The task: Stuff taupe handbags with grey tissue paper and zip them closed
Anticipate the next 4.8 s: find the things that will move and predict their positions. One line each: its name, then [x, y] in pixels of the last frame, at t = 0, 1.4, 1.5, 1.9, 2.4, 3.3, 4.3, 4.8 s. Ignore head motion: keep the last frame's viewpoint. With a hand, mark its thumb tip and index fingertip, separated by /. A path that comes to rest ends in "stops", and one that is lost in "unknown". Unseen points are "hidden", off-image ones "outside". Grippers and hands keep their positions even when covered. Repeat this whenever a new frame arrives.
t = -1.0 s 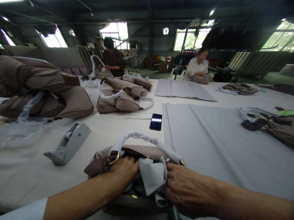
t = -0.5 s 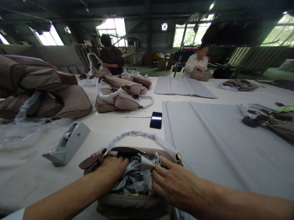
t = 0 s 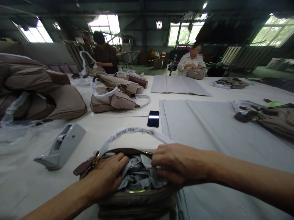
taupe handbag with wrapped handle: [133, 188] [143, 178] [138, 177] [135, 175] [131, 176] [132, 169] [136, 170] [138, 170]
crumpled grey tissue paper: [139, 174] [113, 163] [112, 162] [127, 164] [139, 161] [119, 157] stops
left hand: [118, 174]/[129, 168] [102, 175]/[102, 179] [103, 181]/[103, 178] [109, 180]/[109, 161] [118, 185]/[123, 163] [166, 171]/[163, 163] [168, 151]/[158, 155] [153, 154]/[150, 162]

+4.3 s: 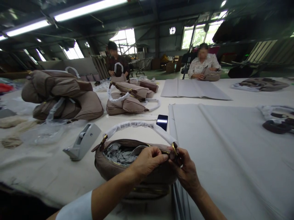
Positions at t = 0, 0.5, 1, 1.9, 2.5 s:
taupe handbag with wrapped handle: [138, 170] [141, 171] [141, 166] [140, 155] [141, 150]
left hand: [168, 155]/[159, 158] [155, 157]/[152, 164] [112, 148]/[113, 148] [82, 171]/[87, 164] [132, 142]/[130, 130]
right hand: [170, 159]/[173, 150] [170, 152]/[173, 152] [165, 151]/[172, 148] [155, 200]/[148, 188] [137, 145]/[136, 134]

